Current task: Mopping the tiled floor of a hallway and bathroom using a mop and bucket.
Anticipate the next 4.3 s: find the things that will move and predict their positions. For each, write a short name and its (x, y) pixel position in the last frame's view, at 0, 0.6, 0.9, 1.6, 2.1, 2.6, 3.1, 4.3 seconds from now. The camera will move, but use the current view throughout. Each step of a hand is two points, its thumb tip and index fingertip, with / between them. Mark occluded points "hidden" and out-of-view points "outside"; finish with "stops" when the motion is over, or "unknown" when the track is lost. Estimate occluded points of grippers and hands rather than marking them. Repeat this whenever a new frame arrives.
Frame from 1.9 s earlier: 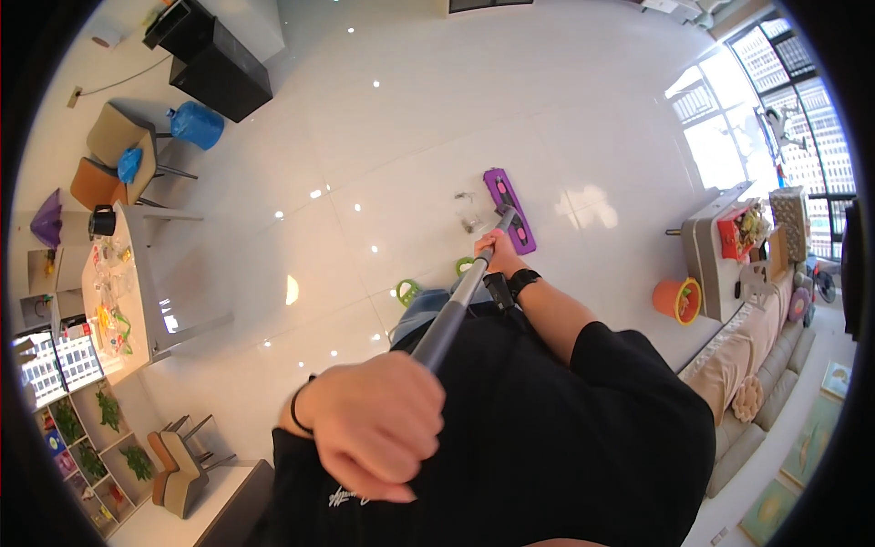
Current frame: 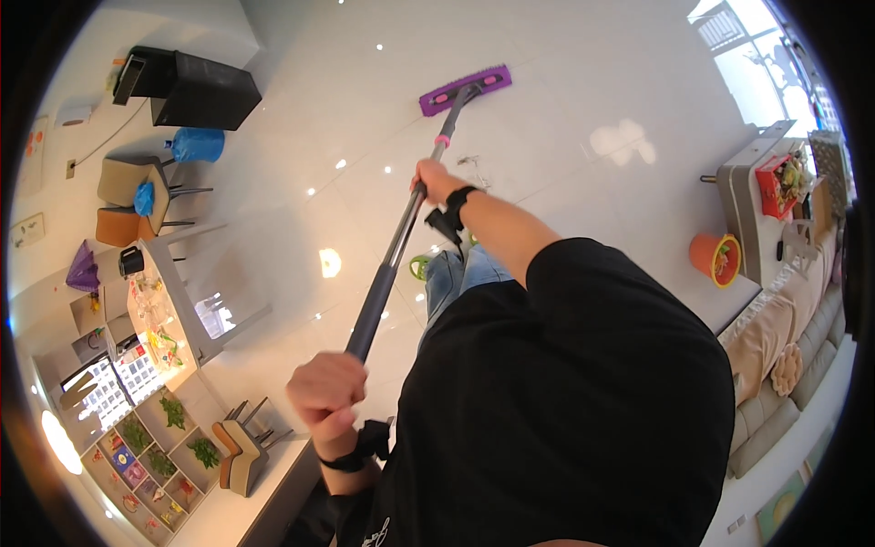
purple flat mop with gray handle: (427, 178) (476, 208) (515, 222) (478, 256) (381, 204) (408, 164) (484, 242) (474, 216)
left hand: (350, 417)/(337, 411) (337, 470)/(330, 447) (366, 423)/(358, 410) outside/(325, 528) (374, 464)/(363, 451) (373, 413)/(367, 402) (381, 347)/(379, 336) (517, 228)/(500, 228)
right hand: (414, 177)/(411, 178) (469, 184)/(477, 187) (515, 214)/(513, 209) (484, 231)/(484, 227) (406, 161)/(411, 161) (446, 177)/(466, 187) (578, 298)/(584, 298) (615, 188)/(601, 198)

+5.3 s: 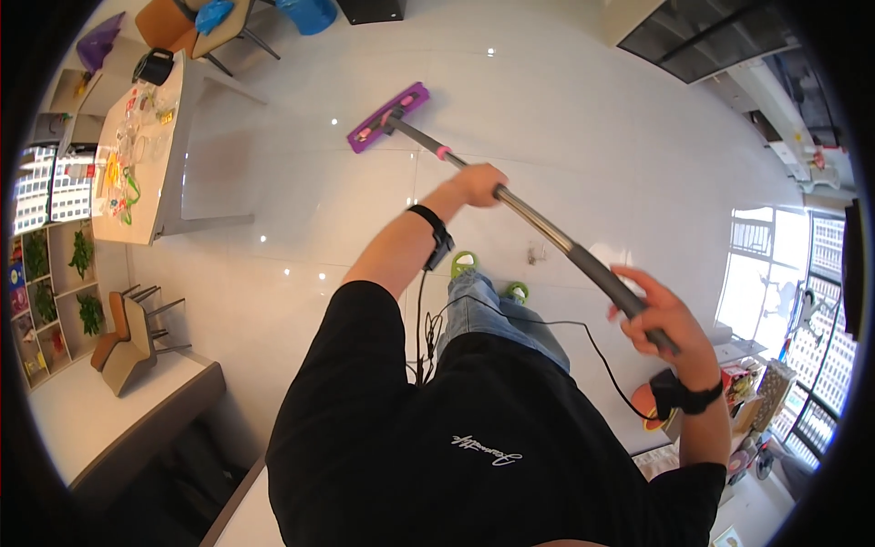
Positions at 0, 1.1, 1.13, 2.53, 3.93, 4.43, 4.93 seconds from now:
purple flat mop with gray handle: (485, 185) (615, 299) (617, 305) (579, 396) (563, 408) (579, 364) (669, 397)
left hand: (499, 198)/(495, 192) (622, 311)/(619, 300) (626, 315)/(623, 304) (615, 361)/(609, 358) (571, 364)/(571, 349) (405, 420)/(406, 424) (424, 431)/(425, 429)
right hand: (640, 330)/(618, 276) (747, 406)/(735, 394) (748, 404)/(738, 397) (683, 535)/(685, 531) (644, 543)/(650, 534) (685, 362)/(680, 373) (785, 462)/(773, 460)

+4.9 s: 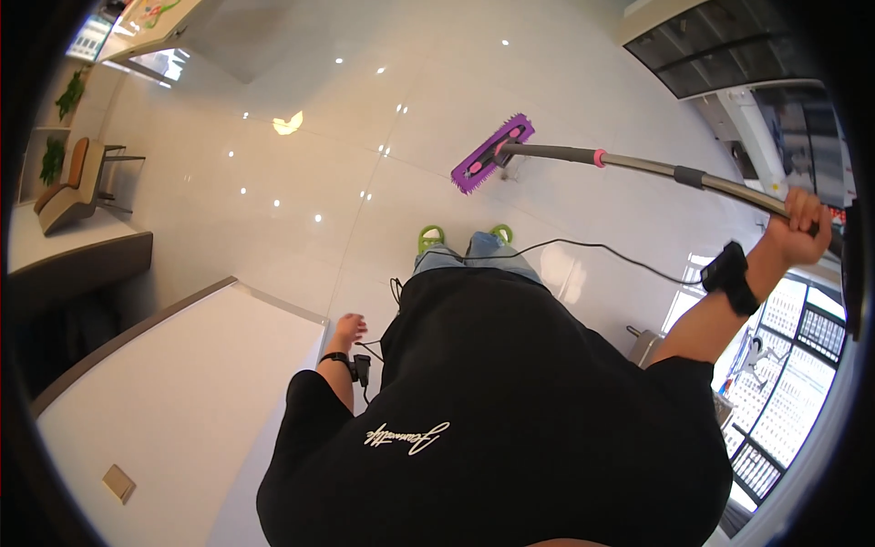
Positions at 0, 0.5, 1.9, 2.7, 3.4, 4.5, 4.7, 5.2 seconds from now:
purple flat mop with gray handle: (684, 175) (670, 163) (703, 120) (672, 8) outside outside hidden hidden
left hand: (361, 316)/(362, 317) (372, 260)/(374, 261) (337, 290)/(338, 290) (368, 48)/(368, 55) outside outside outside outside
right hand: (821, 202)/(810, 220) (796, 186)/(789, 197) unknown

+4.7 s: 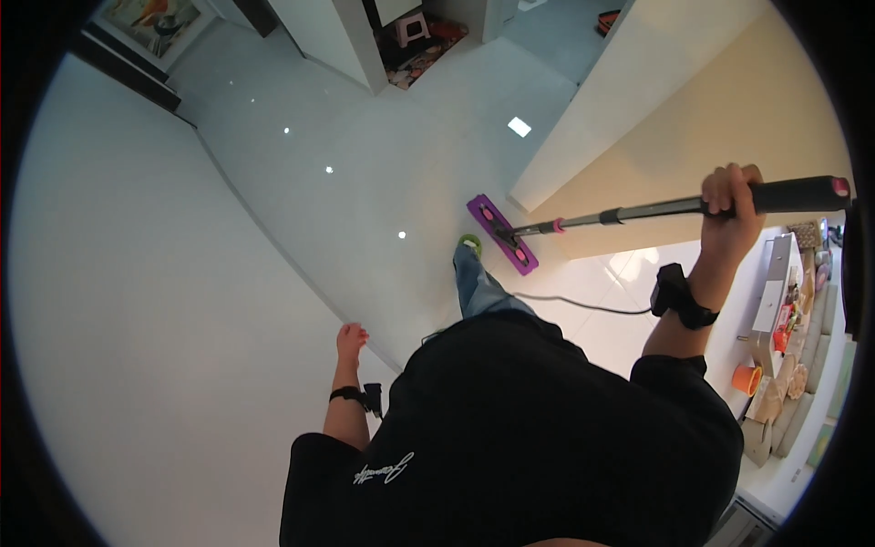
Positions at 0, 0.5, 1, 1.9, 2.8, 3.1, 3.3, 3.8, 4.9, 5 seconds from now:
purple flat mop with gray handle: (610, 216) (625, 216) (641, 149) (678, 8) outside outside outside outside outside outside
left hand: (355, 331)/(359, 330) (399, 387)/(401, 388) (338, 269)/(340, 270) (410, 120)/(407, 125) (518, 23)/(516, 26) (530, 15)/(526, 17) (542, 4)/(539, 5) outside outside outside
right hand: (737, 170)/(737, 190) (718, 151)/(712, 171) (769, 152)/(763, 163) (741, 21)/(741, 25) outside outside (737, 1)/(735, 2) outside outside outside/(631, 0)

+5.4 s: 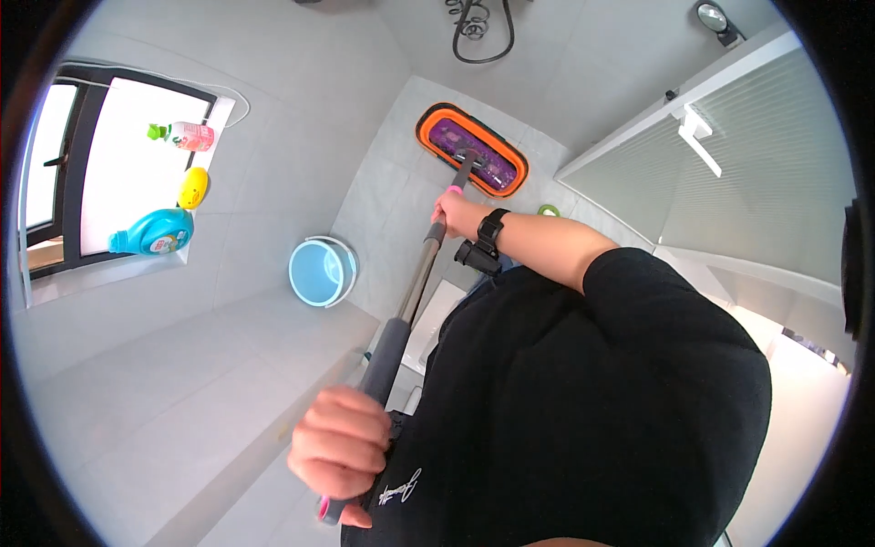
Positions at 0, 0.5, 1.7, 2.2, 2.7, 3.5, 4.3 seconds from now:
purple flat mop with gray handle: (436, 234) (428, 240) (435, 197) (416, 198) (412, 229) (443, 206) (421, 255)
left hand: (372, 518)/(370, 472) outside/(346, 532) (454, 429)/(434, 413) (297, 447)/(313, 431) outside (339, 442)/(344, 414) outside
right hand: (432, 208)/(434, 210) (428, 217)/(431, 214) (431, 183)/(433, 185) (412, 184)/(412, 185) (412, 205)/(416, 203) (440, 198)/(437, 200) (421, 214)/(422, 214)

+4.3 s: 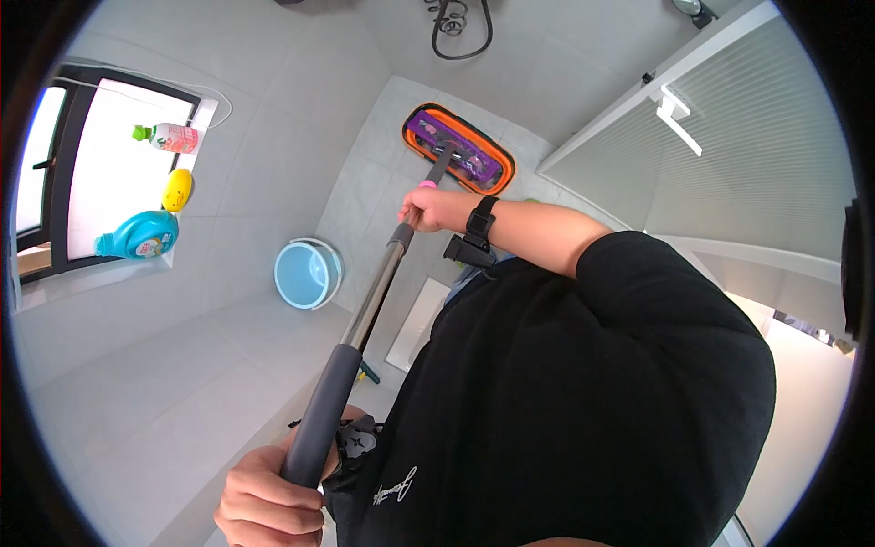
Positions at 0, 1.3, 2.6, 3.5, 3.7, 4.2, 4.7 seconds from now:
purple flat mop with gray handle: (402, 238) (496, 181) (622, 320) (600, 275) (576, 259) (591, 257) (627, 287)
left hand: outside (697, 337)/(663, 358) (702, 411)/(695, 426) (722, 443)/(706, 451) (735, 430)/(725, 435) (730, 416)/(709, 429) (735, 394)/(725, 413)
right hand: (403, 207)/(404, 207) (462, 172)/(465, 180) (564, 253)/(562, 256) (519, 209)/(520, 209) (498, 200)/(501, 204) (530, 226)/(537, 230) (554, 232)/(557, 238)

